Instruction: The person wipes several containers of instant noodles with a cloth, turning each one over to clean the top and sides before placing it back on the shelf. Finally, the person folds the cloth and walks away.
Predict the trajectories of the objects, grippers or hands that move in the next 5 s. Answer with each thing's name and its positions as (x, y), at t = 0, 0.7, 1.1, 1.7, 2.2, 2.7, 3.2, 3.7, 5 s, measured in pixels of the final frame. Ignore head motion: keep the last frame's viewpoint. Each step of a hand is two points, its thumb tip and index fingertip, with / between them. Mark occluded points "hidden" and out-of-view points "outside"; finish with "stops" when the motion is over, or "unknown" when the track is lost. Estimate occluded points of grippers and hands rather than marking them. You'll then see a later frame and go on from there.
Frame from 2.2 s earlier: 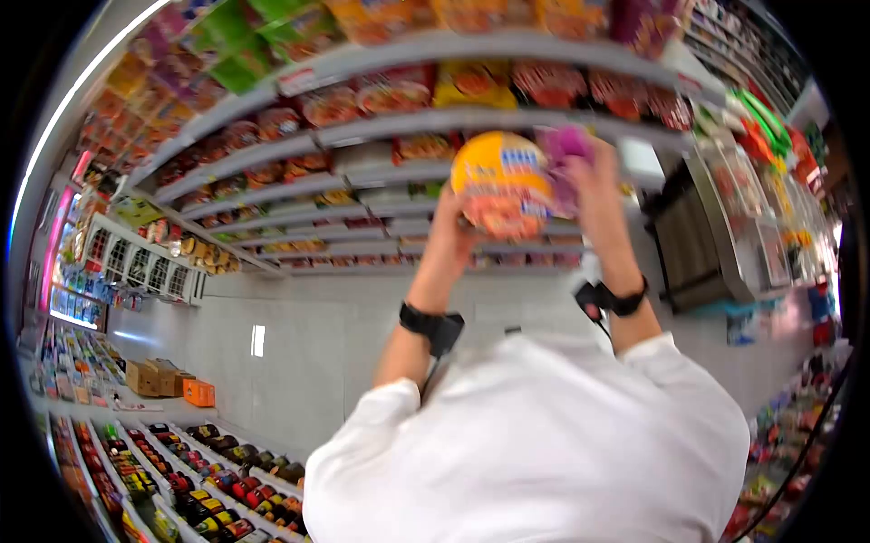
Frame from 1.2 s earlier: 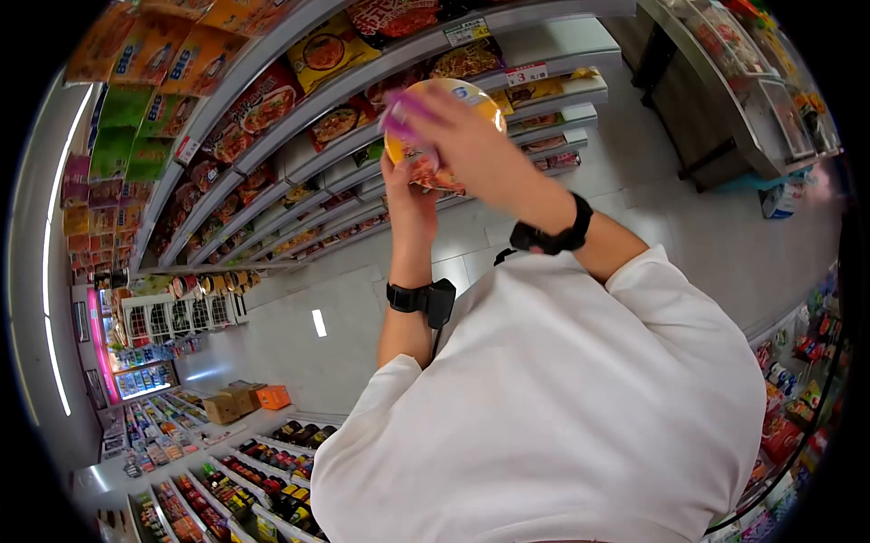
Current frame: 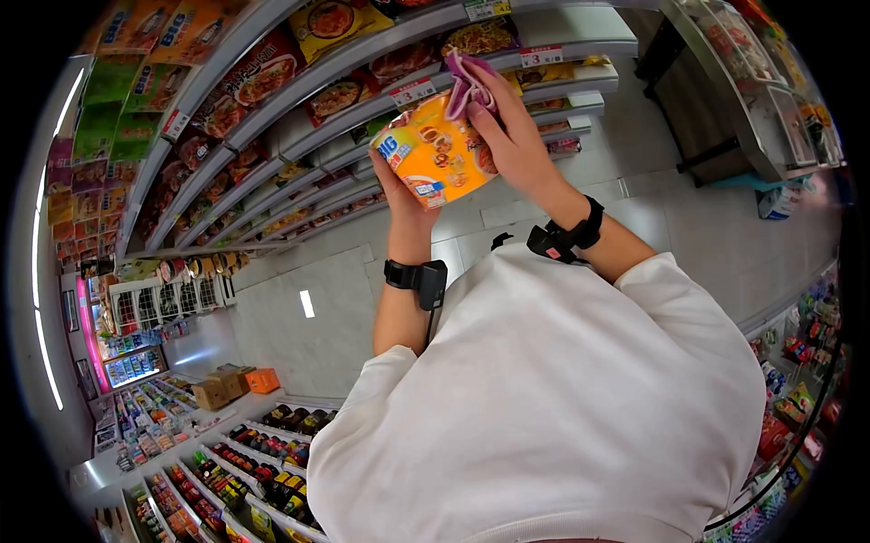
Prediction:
purple cloth: (468, 84) (451, 120) (500, 100) (496, 88) (494, 101) (507, 115) (508, 177) hidden hidden
yellow instant noodle bowl: (435, 152) (418, 154) (451, 135) (437, 129) (438, 140) (422, 119) (404, 124) (286, 30) hidden
left hand: (369, 151)/(405, 117) (376, 141)/(431, 113) (396, 133)/(429, 115) (367, 157)/(423, 124) (381, 164)/(427, 119) (372, 147)/(435, 102) (351, 162)/(396, 115) (220, 118)/(227, 54) unknown
right hand: (476, 104)/(473, 68) (451, 163)/(437, 123) (501, 129)/(500, 82) (500, 120)/(491, 77) (510, 129)/(494, 78) (526, 140)/(518, 92) (522, 170)/(500, 150) (384, 96)/outside unknown

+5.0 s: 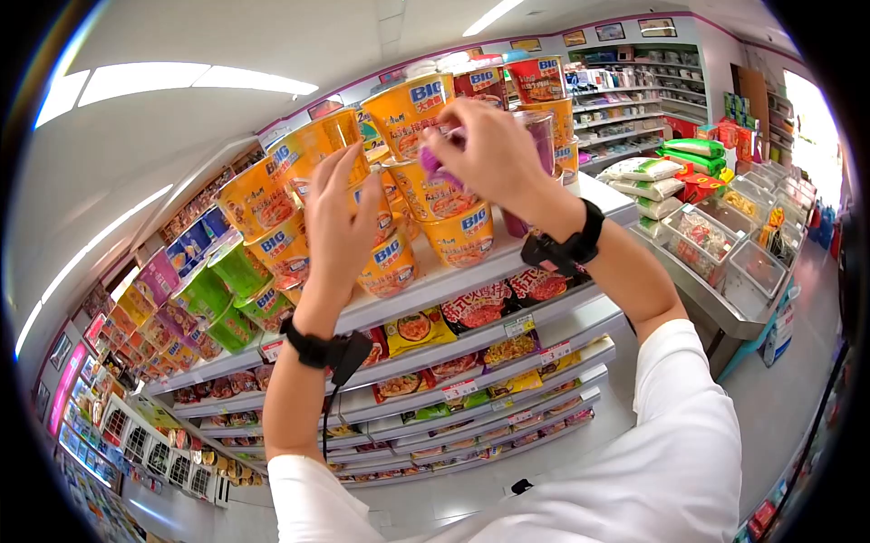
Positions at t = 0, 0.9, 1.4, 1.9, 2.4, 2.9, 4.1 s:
purple cloth: (438, 157) (559, 328) (570, 363) (553, 427) (554, 439) (572, 432) (587, 355)
yellow instant noodle bowl: (411, 115) (507, 281) (533, 401) (547, 406) (541, 411) (548, 416) (549, 397)
left hand: (367, 174)/(349, 149) (458, 318)/(477, 287) (506, 417)/(509, 399) (519, 424)/(514, 409) (514, 425)/(511, 411) (520, 426)/(527, 416) (521, 400)/(539, 388)
right hand: (428, 136)/(453, 129) (538, 339)/(569, 265) (586, 369)/(580, 339) (574, 430)/(549, 414) (575, 434)/(548, 427) (592, 429)/(568, 431) (594, 372)/(585, 349)

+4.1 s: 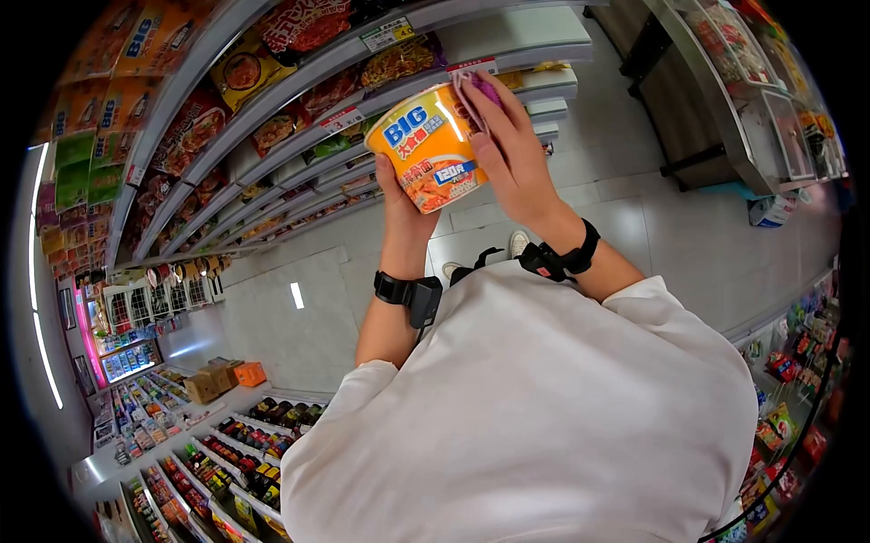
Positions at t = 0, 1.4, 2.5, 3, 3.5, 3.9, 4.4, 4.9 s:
purple cloth: (476, 95) (467, 109) (486, 101) (492, 93) (484, 93) (484, 88) (469, 122) (433, 175)
yellow instant noodle bowl: (430, 147) (414, 174) (431, 171) (434, 154) (434, 166) (433, 153) (422, 138) (421, 123)
left hand: (372, 155)/(416, 131) (346, 196)/(389, 152) (378, 197)/(399, 152) (352, 193)/(399, 142) (360, 192)/(407, 146) (389, 168)/(404, 139) (370, 157)/(432, 126) (360, 160)/(415, 127)
right hand: (483, 129)/(475, 83) (478, 168)/(457, 114) (500, 152)/(479, 99) (502, 137)/(485, 94) (504, 134)/(488, 92) (495, 133)/(484, 86) (477, 157)/(456, 131) (435, 223)/(411, 210)

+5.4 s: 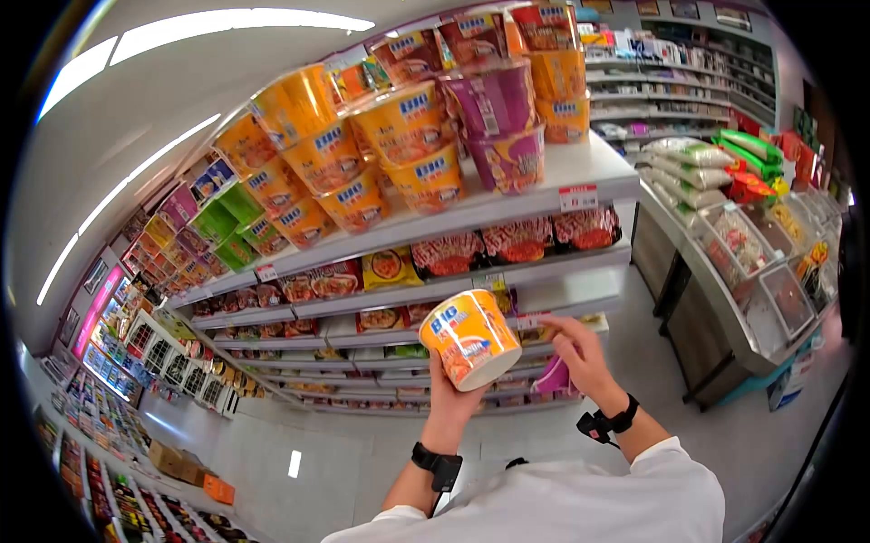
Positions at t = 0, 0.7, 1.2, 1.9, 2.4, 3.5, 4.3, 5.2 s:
purple cloth: (552, 376) (472, 101) (533, 85) (442, 159) (463, 318) (494, 334) (503, 334) (569, 313)
yellow instant noodle bowl: (470, 339) (416, 41) (473, 35) stops
yellow instant noodle bowl: (402, 125) (402, 125) (402, 125) (393, 119) (420, 242) (492, 374) (478, 367) (526, 335)
left hand: (428, 347)/(463, 331) (379, 44)/(367, 32) (433, 41)/(430, 35) (355, 110)/(382, 113) (368, 259)/(410, 238) (457, 369)/(472, 347) (426, 359)/(473, 351) (483, 338)/(519, 329)
right hand: (553, 342)/(544, 323) (423, 76)/(464, 17) (490, 58)/(506, 46) (401, 129)/(432, 94) (458, 297)/(470, 232) (519, 356)/(499, 323) (506, 352)/(510, 313) (572, 338)/(576, 306)

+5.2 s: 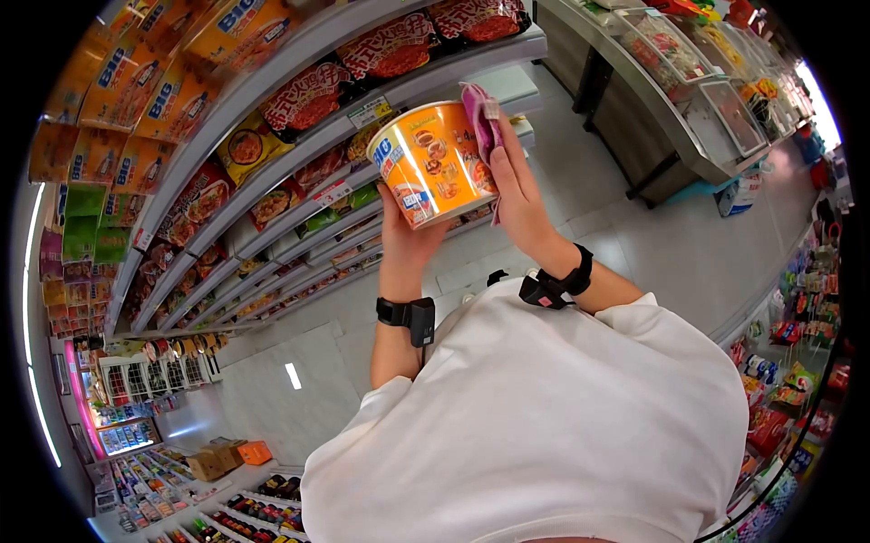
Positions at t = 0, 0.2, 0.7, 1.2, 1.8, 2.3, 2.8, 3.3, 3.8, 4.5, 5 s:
purple cloth: (481, 122) (468, 142) (494, 104) (482, 106) (470, 111) (472, 102) (421, 227) (414, 152) (248, 2) hidden hidden
yellow instant noodle bowl: (432, 163) (422, 184) (438, 164) (429, 167) (428, 165) (422, 150) (397, 161) (317, 130) outside outside outside
left hand: (379, 184)/(422, 156) (382, 200)/(407, 166) (381, 183)/(404, 157) (361, 200)/(406, 163) (390, 180)/(410, 156) (380, 179)/(419, 143) (393, 200)/(394, 158) (328, 178)/(286, 149) (144, 17)/(119, 29) unknown
right hand: (495, 153)/(489, 112) (482, 178)/(471, 123) (506, 134)/(489, 111) (495, 136)/(477, 116) (488, 140)/(477, 100) (488, 124)/(475, 98) (437, 226)/(410, 217) (391, 184)/(364, 67) (188, 16)/outside unknown

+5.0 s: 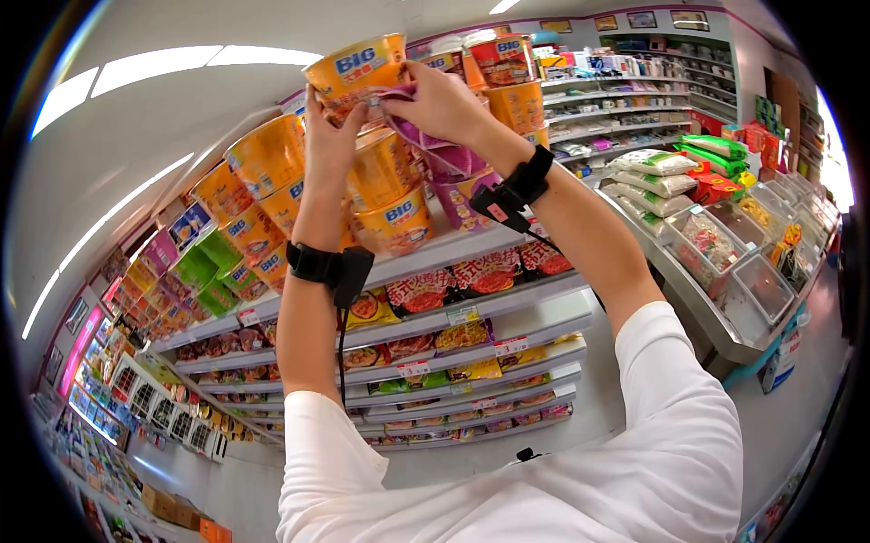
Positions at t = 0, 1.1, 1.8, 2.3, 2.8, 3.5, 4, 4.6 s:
purple cloth: (415, 125) (455, 159) (522, 168) (591, 370) (601, 372) (565, 358) (586, 381) (595, 365)
yellow instant noodle bowl: (359, 79) (350, 116) (350, 116) (350, 116) hidden hidden hidden hidden
purple instant noodle bowl: (455, 159) (455, 159) (492, 114) (536, 327) (548, 383) (555, 390) (547, 391) (556, 391)
left hand: (367, 102)/(318, 83) (366, 165)/(339, 139) (459, 142)/(423, 111) (498, 345)/(503, 329) (527, 400)/(528, 391) (544, 403)/(528, 386) (537, 407)/(521, 392) (535, 404)/(529, 394)
right hand: (385, 103)/(403, 74) (428, 144)/(441, 112) (497, 171)/(512, 110) (573, 357)/(566, 313) (594, 355)/(587, 345) (584, 379)/(571, 356) (606, 392)/(592, 389) (605, 367)/(588, 361)

